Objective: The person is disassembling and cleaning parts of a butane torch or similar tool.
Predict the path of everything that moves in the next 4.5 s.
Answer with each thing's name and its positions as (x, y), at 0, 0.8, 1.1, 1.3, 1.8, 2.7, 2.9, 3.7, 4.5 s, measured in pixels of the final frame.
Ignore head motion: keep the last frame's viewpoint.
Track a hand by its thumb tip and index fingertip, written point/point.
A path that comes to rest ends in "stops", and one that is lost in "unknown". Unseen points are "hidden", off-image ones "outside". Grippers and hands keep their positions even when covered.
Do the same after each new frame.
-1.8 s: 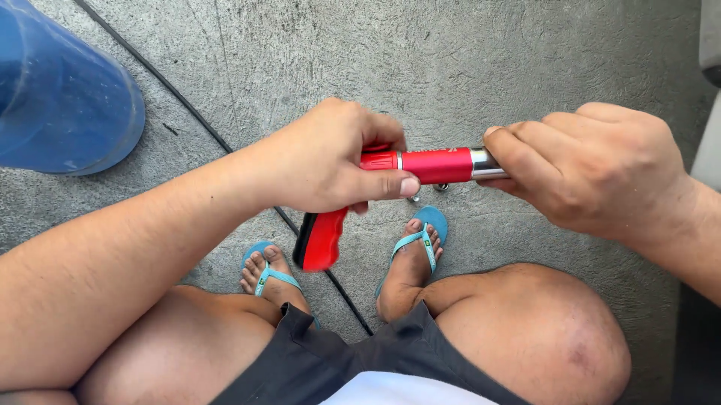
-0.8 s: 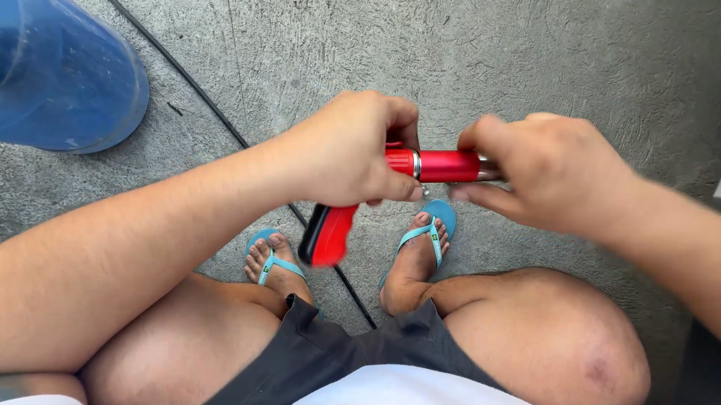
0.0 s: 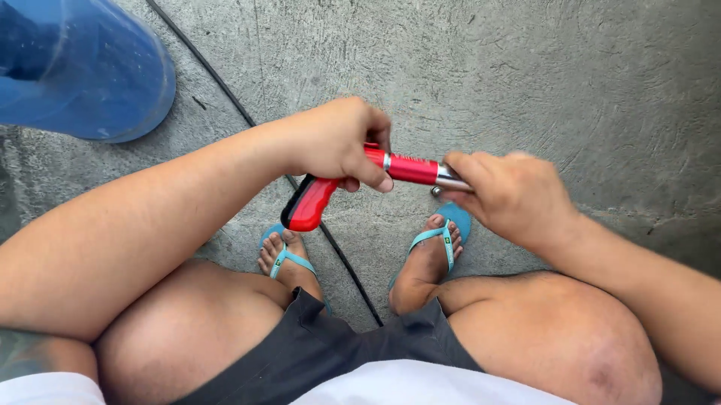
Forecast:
red and black pistol-grip handle with small spring: (324, 185) (348, 164) (324, 201) (329, 191) (331, 203) (366, 180) (313, 195) (340, 170) (339, 224)
red cylindrical sleeve: (413, 170) (419, 171) (413, 181) (418, 166) (415, 179) (408, 190) (404, 176) (468, 159) (534, 198)
slotted chrome outer tube: (453, 178) (457, 181) (446, 189) (452, 171) (447, 187) (439, 212) hidden hidden hidden
left hand: (386, 190)/(379, 162) (390, 190)/(394, 156) (390, 195)/(386, 167) (393, 189)/(386, 159) (394, 198)/(382, 179) (380, 199)/(382, 174) (382, 194)/(368, 186) (394, 186)/(404, 154) (366, 215)/(372, 201)
right hand: (445, 210)/(444, 179) (445, 182)/(427, 159) (422, 207)/(414, 185) (428, 192)/(425, 157) (420, 211)/(421, 170) (404, 218)/(402, 192) (410, 198)/(414, 168) (453, 178)/(469, 141) (514, 212)/(520, 165)

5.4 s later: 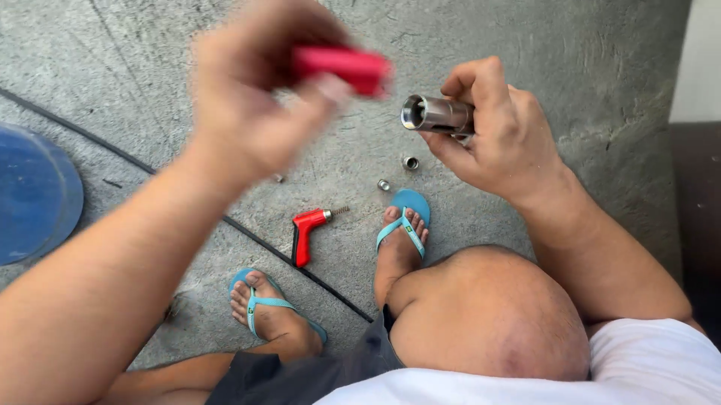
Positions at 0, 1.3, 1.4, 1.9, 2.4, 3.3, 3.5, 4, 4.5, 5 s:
red cylindrical sleeve: (341, 70) (323, 191) (323, 191) (323, 191) (323, 191) hidden hidden hidden hidden hidden
slotted chrome outer tube: (437, 115) (409, 113) (396, 105) (420, 79) (455, 3) (472, 88) (477, 57) (366, 21) (390, 80) (382, 91)
steel inner barrel assembly with coil spring and rod: hidden (445, 138) (439, 139) (443, 125) (458, 71) hidden hidden (350, 140) hidden hidden
left hand: (339, 87)/(336, 51) (402, 126)/(397, 89) (385, 115)/(382, 80) (415, 105)/(393, 65) (327, 48)/outside (339, 126)/(348, 92) (400, 113)/(395, 43) (352, 104)/(392, 2) (336, 109)/(390, 25) (333, 107)/(369, 75)
right hand: (419, 133)/(455, 85) (446, 147)/(438, 100) (439, 155)/(432, 98) (441, 130)/(428, 96) (448, 35)/(438, 29) (474, 89)/(447, 71) (451, 89)/(454, 44) (356, 124)/(391, 41) (373, 126)/(387, 82) (354, 130)/(378, 84)

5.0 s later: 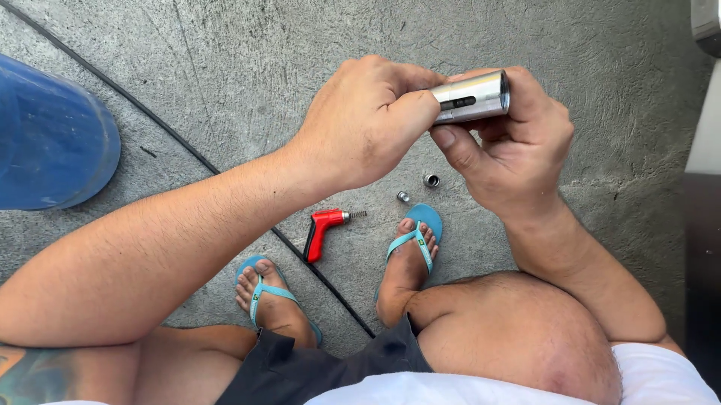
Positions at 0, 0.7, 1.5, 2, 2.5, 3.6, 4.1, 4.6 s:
slotted chrome outer tube: (469, 98) (442, 85) (453, 92) (419, 106) (418, 32) (427, 33) (429, 49) (412, 59)
steel inner barrel assembly with coil spring and rod: hidden hidden hidden (358, 189) (421, 70) (457, 108) (460, 112) (454, 116)
left hand: (431, 103)/(453, 85) (409, 118)/(426, 53) (427, 117)/(443, 30) (429, 138)/(451, 60) (451, 68)/(423, 23) (468, 58)/(428, 22) (393, 19)/(411, 15) (396, 79)/(412, 69)
right hand: (436, 128)/(461, 93) (432, 106)/(455, 61) (449, 117)/(459, 57) (441, 110)/(448, 78) (395, 137)/(390, 129) (512, 64)/(465, 56) (469, 91)/(467, 78) (466, 101)/(462, 87)

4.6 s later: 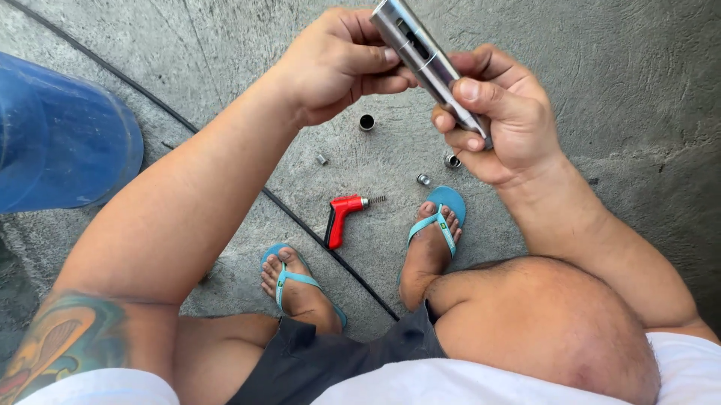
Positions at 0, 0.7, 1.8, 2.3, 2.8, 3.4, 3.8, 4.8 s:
slotted chrome outer tube: (408, 38) (418, 82) (291, 117) (300, 140) hidden hidden hidden hidden
steel inner barrel assembly with coil spring and rod: (454, 99) (450, 109) (427, 126) (419, 131) (418, 130) (434, 124) (469, 125) (408, 93)
left hand: (394, 62)/(410, 49) (397, 181)/(400, 164) (289, 127)/(284, 115) (292, 152)/(287, 139) (353, 121)/(351, 100) (369, 114)/(360, 105) (386, 120)/(373, 109) (398, 81)/(387, 51)
right hand: (467, 82)/(462, 66) (456, 109)/(456, 93) (440, 141)/(435, 121) (432, 143)/(427, 126) (434, 146)/(426, 127) (458, 150)/(438, 116) (485, 151)/(491, 107) (439, 89)/(398, 91)

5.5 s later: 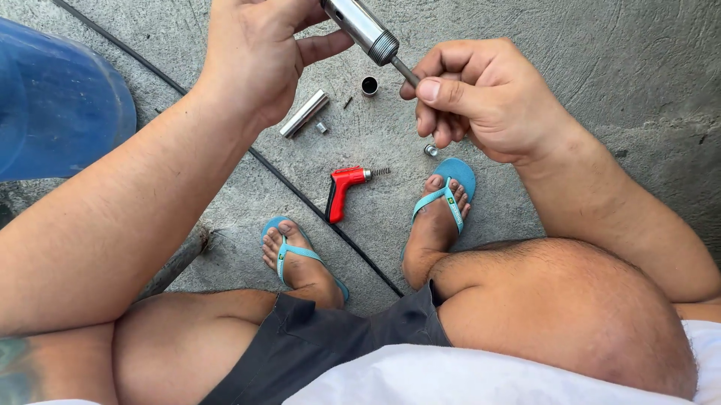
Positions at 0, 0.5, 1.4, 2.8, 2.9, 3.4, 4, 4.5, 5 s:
steel inner barrel assembly with coil spring and rod: (354, 18) (354, 18) (396, 38) (406, 82) (412, 73) (445, 59) (525, 37) (542, 32) (535, 55)
left hand: outside outside (382, 42)/outside (377, 100)/(359, 62) (378, 91)/(359, 55) (359, 45)/(393, 67) (381, 88)/(383, 89) (392, 83)/(384, 94) (397, 94)/(383, 101)
right hand: (423, 85)/(413, 95) (461, 89)/(424, 95) (446, 113)/(437, 110) (511, 83)/(510, 92) (520, 76)/(511, 59) (503, 69)/(544, 12) (615, 58)/outside (640, 45)/outside (618, 81)/outside

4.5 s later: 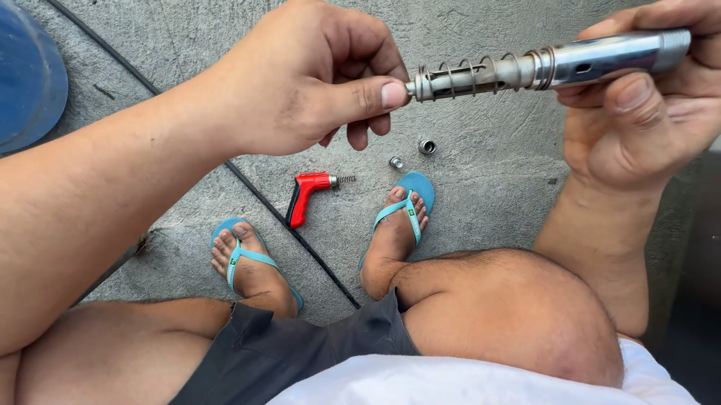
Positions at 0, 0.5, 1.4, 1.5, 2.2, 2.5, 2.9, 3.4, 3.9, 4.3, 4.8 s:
steel inner barrel assembly with coil spring and rod: (543, 68) (536, 87) (542, 93) (539, 93) (532, 80) (470, 123) (449, 98) (486, 103) (458, 109) (484, 106) (486, 104)
left hand: (401, 94)/(389, 104) (407, 106)/(390, 110) (405, 111)/(388, 101) (406, 114)/(392, 101) (409, 95)/(396, 84) (404, 82)/(398, 74) (393, 42)/(399, 22) (409, 51)/(412, 32) (412, 63)/(409, 30) (409, 60)/(413, 14) (407, 59)/outside
right hand: (621, 92)/(644, 31) (600, 121)/(641, 50) (598, 120)/(668, 85) (594, 113)/(665, 83) (574, 115)/(636, 75) (462, 149)/(467, 96) (439, 116)/(471, 50) (519, 130)/(528, 105) (495, 134)/(497, 111) (495, 131)/(520, 110) (501, 138)/(527, 116)

